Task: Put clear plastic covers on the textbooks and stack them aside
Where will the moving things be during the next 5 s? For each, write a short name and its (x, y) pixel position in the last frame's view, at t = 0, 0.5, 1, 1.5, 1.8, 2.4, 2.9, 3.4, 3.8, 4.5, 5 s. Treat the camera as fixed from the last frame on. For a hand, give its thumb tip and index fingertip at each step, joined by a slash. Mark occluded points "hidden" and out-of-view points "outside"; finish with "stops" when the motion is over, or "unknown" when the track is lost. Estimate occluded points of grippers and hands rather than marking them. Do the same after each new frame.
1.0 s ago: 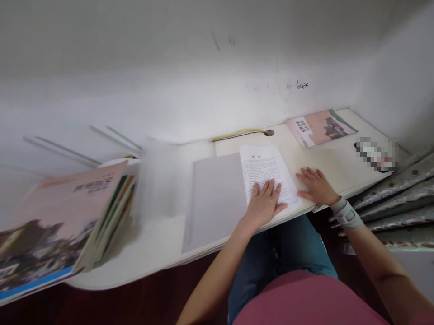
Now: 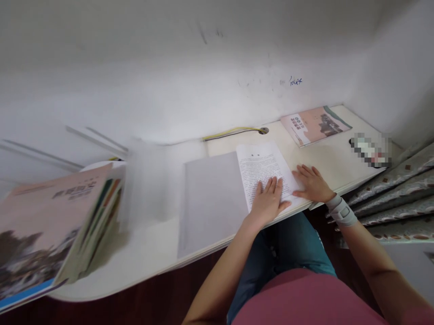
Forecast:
white and green calligraphy textbook: (241, 191) (243, 190) (243, 185) (243, 186) (243, 186) (245, 185) (252, 188) (246, 188) (248, 188) (249, 188) (251, 186)
clear plastic book cover: (220, 197) (220, 197) (220, 197) (220, 197) (220, 197) (220, 197) (229, 195) (224, 195) (227, 194) (228, 194) (230, 192)
left hand: (290, 201)/(281, 180) (294, 200)/(285, 179) (276, 198)/(268, 179) (283, 197)/(275, 181) (285, 199)/(276, 182) (287, 197)/(281, 180) (211, 207)/(194, 197) (198, 214)/(188, 201) (198, 213)/(189, 202) stops
right hand: (294, 193)/(294, 173) (294, 192)/(294, 173) (293, 193)/(293, 174) (293, 192)/(293, 173) (293, 193)/(292, 173) (293, 192)/(293, 173) (296, 190)/(295, 174) (270, 201)/(270, 183) (272, 200)/(272, 183) stops

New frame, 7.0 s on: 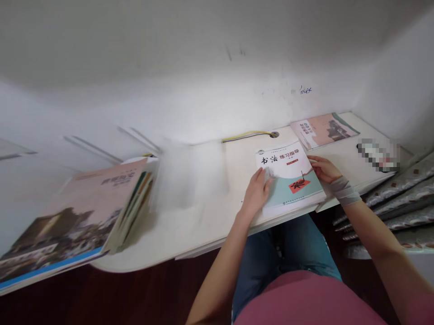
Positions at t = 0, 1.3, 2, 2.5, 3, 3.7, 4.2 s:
white and green calligraphy textbook: (289, 177) (286, 179) (284, 171) (287, 171) (287, 171) (287, 167) (285, 175)
clear plastic book cover: (285, 179) (266, 182) (251, 185) (251, 185) (251, 185) (252, 177) (237, 191)
left hand: (270, 180)/(266, 171) (273, 194)/(260, 185) (296, 176)/(296, 184) (300, 183)/(294, 191) (285, 180)/(285, 181) (264, 191)/(260, 178) (235, 196)/(226, 186)
right hand: (309, 165)/(304, 158) (304, 161)/(302, 162) (297, 180)/(289, 163) (304, 181)/(300, 164) (298, 178)/(294, 168) (277, 204)/(268, 186) (257, 215)/(253, 200)

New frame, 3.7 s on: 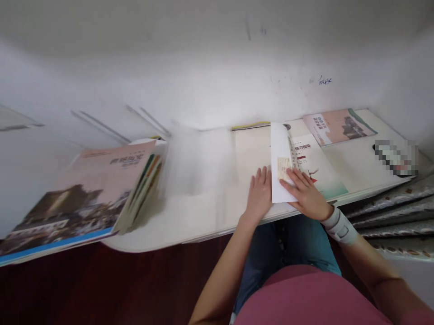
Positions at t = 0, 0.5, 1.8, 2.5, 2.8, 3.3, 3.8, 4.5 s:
white and green calligraphy textbook: (301, 162) (296, 171) (291, 174) (290, 172) stops
clear plastic book cover: (264, 170) (246, 184) (233, 190) (233, 187) (232, 185) (229, 187) (214, 194) (214, 194)
left hand: (274, 185)/(269, 171) (244, 187)/(235, 176) (246, 189)/(237, 178) (252, 194)/(246, 181) (251, 193)/(242, 179) (250, 192)/(240, 178) (262, 194)/(258, 182) (283, 200)/(273, 187)
right hand: (287, 200)/(280, 180) (265, 209)/(262, 193) (254, 242)/(256, 208) (267, 201)/(262, 184) (276, 183)/(272, 167) (271, 183)/(272, 169) (285, 175)/(285, 160) (282, 187)/(279, 170)

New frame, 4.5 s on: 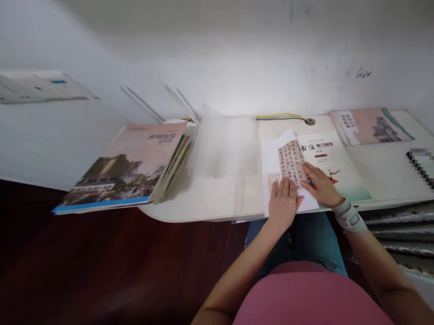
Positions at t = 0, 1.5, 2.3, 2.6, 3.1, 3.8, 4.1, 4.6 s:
white and green calligraphy textbook: (312, 166) (305, 170) (305, 169) (305, 170) (302, 171) (302, 171) (301, 169) (309, 174)
clear plastic book cover: (254, 175) (254, 175) (254, 175) (254, 175) (254, 175) (254, 175) (241, 182) hidden
left hand: (302, 196)/(292, 181) (306, 198)/(291, 180) (313, 189)/(302, 169) (311, 195)/(297, 175) (305, 194)/(290, 176) (292, 185)/(286, 170) (236, 183)/(230, 180) (259, 169)/(260, 178)
right hand: (302, 182)/(301, 165) (299, 181)/(300, 166) (305, 179)/(299, 168) (305, 177)/(301, 166) (305, 177)/(302, 166) (302, 179)/(298, 170) (294, 194)/(296, 175) (303, 217)/(298, 202)

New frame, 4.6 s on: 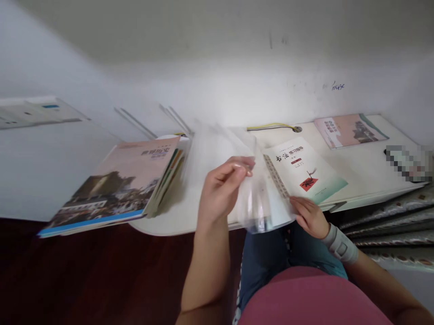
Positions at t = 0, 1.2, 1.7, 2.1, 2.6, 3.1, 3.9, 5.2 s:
white and green calligraphy textbook: (298, 176) (311, 183) (304, 183) (301, 176) (304, 180) (305, 180) (299, 176) (299, 176)
clear plastic book cover: (258, 191) (304, 184) (302, 179) (298, 174) (301, 179) (302, 178) (297, 172) (298, 169)
left hand: (246, 170)/(248, 179) (272, 161)/(267, 164) (262, 155)/(260, 154) (266, 152)/(264, 144) (292, 164)/(282, 156) (279, 163)/(270, 156) (251, 152)/(251, 150) (258, 155)/(258, 155)
right hand: (294, 216)/(289, 203) (340, 167)/(345, 157) (329, 149)/(329, 152) (321, 147)/(321, 147) (312, 146)/(312, 139) (313, 157)/(314, 148) (327, 141)/(326, 145) (325, 142)/(325, 144)

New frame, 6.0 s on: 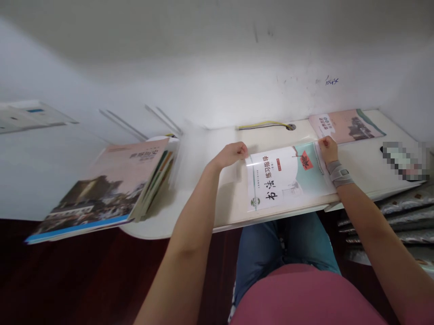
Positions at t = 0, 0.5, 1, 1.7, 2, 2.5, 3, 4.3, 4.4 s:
left hand: (246, 156)/(247, 154) (275, 161)/(272, 153) (262, 161)/(251, 154) (250, 154)/(249, 144) (268, 159)/(272, 159) (255, 156)/(250, 149) (254, 154)/(252, 144) (252, 155)/(251, 156) (252, 156)/(251, 156)
right hand: (320, 141)/(320, 144) (290, 153)/(289, 144) (308, 151)/(308, 145) (293, 149)/(291, 143) (282, 158)/(279, 154) (293, 151)/(291, 151) (292, 150)/(290, 148) (314, 141)/(316, 149) (313, 142)/(314, 149)

